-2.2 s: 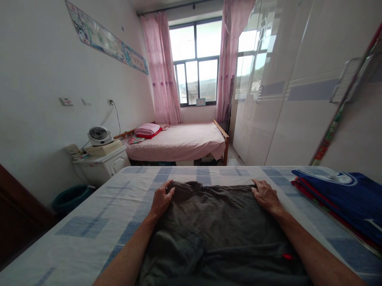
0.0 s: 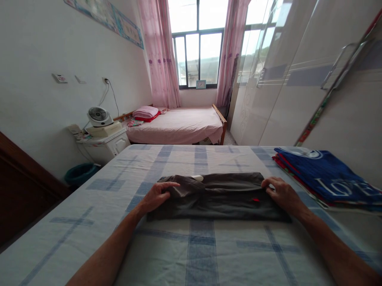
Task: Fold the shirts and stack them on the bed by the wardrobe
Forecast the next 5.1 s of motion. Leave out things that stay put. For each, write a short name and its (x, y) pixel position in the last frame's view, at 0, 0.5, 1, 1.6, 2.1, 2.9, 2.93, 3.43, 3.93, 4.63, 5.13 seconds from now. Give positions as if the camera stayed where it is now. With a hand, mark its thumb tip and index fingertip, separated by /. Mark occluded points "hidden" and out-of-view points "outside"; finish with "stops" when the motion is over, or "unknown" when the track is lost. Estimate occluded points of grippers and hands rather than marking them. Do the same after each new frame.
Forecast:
dark gray Snoopy T-shirt: (216, 196) (212, 196) (212, 196) (212, 196) (213, 196) (210, 195) (210, 195) (225, 194) (252, 196) (246, 195) (260, 199)
left hand: (168, 195)/(180, 185) (183, 182)/(187, 175) (186, 185)/(185, 178) (164, 179)/(157, 190) (173, 189)/(164, 195) (175, 185)/(176, 184) (175, 185)/(177, 183) (199, 173)/(201, 173) (225, 183)/(228, 179) (239, 204)/(238, 190) (228, 193)/(227, 181)
right hand: (268, 189)/(263, 189) (248, 180)/(243, 173) (248, 186)/(246, 177) (250, 186)/(246, 178) (249, 185)/(247, 177) (247, 184)/(245, 174) (246, 184)/(244, 173) (241, 185)/(231, 181) (265, 177)/(257, 186) (245, 190)/(242, 179) (232, 223)/(224, 192)

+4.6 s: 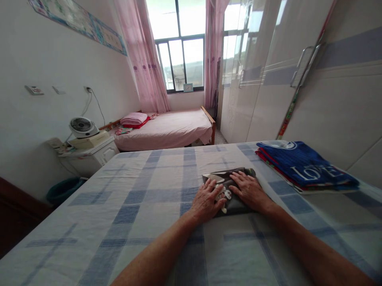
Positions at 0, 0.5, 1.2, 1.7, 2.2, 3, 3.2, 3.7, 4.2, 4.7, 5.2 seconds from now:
dark gray Snoopy T-shirt: (232, 191) (243, 192) (245, 195) (222, 147) (211, 194) (213, 192) (210, 190) (211, 194) (210, 193) stops
left hand: (226, 200)/(225, 187) (215, 191)/(214, 179) (216, 180)/(218, 174) (199, 139)/(202, 135) (188, 194)/(191, 198) (198, 172)/(198, 169) (192, 173)/(191, 167) (189, 184)/(189, 181) (194, 184)/(191, 182) (189, 179)/(188, 177) (202, 186)/(200, 176)
right hand: (231, 186)/(229, 175) (220, 219)/(211, 190) (244, 176)/(237, 168) (232, 142)/(229, 137) (240, 189)/(230, 184) (219, 167)/(216, 162) (217, 167)/(214, 162) (213, 177)/(211, 167) (214, 180)/(211, 173) (214, 180)/(212, 173) (206, 183)/(203, 174)

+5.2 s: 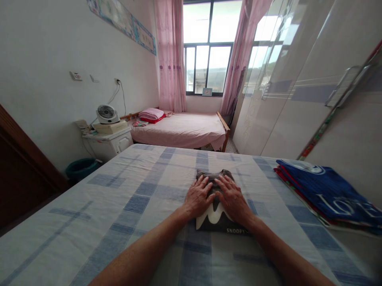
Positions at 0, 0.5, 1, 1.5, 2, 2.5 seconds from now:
right hand: (218, 191)/(216, 180) (216, 195)/(213, 186) (218, 194)/(218, 184) (230, 213)/(228, 199) unknown

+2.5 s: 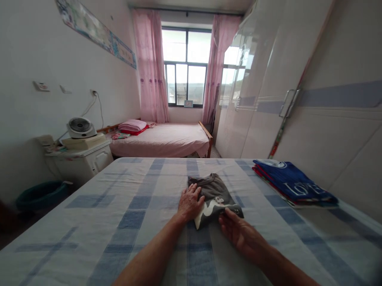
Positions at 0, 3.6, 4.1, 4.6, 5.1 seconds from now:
dark gray Snoopy T-shirt: (213, 199) (301, 182) hidden hidden hidden
blue basketball LOVE jersey: (291, 180) (291, 180) (291, 180) (291, 180) (259, 198)
left hand: (203, 197)/(202, 188) (195, 195)/(196, 190) stops
right hand: (224, 211)/(223, 212) (314, 200)/(319, 202) unknown

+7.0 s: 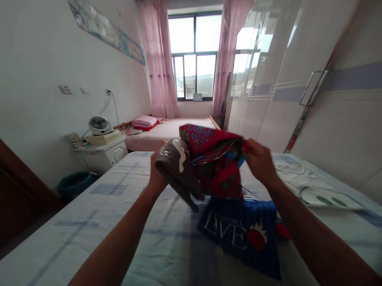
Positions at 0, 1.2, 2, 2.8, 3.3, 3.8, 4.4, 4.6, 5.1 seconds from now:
dark gray Snoopy T-shirt: hidden (176, 204) (171, 207) (159, 184) (168, 214) (173, 213) (99, 179) (101, 199) (115, 195)
red patterned shirt: (216, 159) (212, 195) (212, 195) (212, 195) (212, 195) (217, 195) (131, 153) (143, 171) (157, 171)
white and green shirt: (313, 187) (300, 183) (227, 172) (226, 171) (226, 173) (226, 174) (224, 176) (224, 176) (226, 180)
right hand: (239, 149)/(236, 152) (305, 182)/(305, 186) (239, 182)/(242, 185) (240, 182)/(242, 186) (239, 182)/(240, 185) (243, 182)/(241, 184) (243, 182)/(241, 184) (243, 182)/(242, 184) (236, 187)/(233, 188)

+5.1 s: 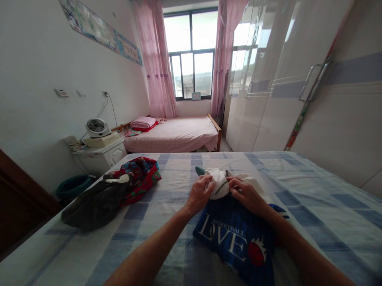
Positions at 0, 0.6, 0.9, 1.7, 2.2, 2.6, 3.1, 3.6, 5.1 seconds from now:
blue basketball LOVE jersey: (236, 233) (236, 233) (236, 233) (236, 233) (236, 233) (236, 233) (236, 233) (236, 225) (218, 229)
white and green shirt: (222, 183) (226, 188) (225, 188) (205, 182) (192, 199) (137, 153) (141, 176) stops
left hand: (213, 183)/(215, 179) (214, 194)/(215, 197) (213, 194)/(214, 198) (187, 166)/(189, 168) (170, 162)/(169, 167) (116, 120)/(117, 120) (139, 177)/(140, 176) (201, 212)/(206, 211) unknown
right hand: (232, 189)/(230, 191) (226, 193)/(224, 195) (226, 194)/(225, 196) (237, 182)/(236, 183) (239, 183)/(236, 183) (235, 186)/(233, 186) (236, 187)/(232, 188) (238, 187)/(236, 189) (223, 197)/(220, 194)

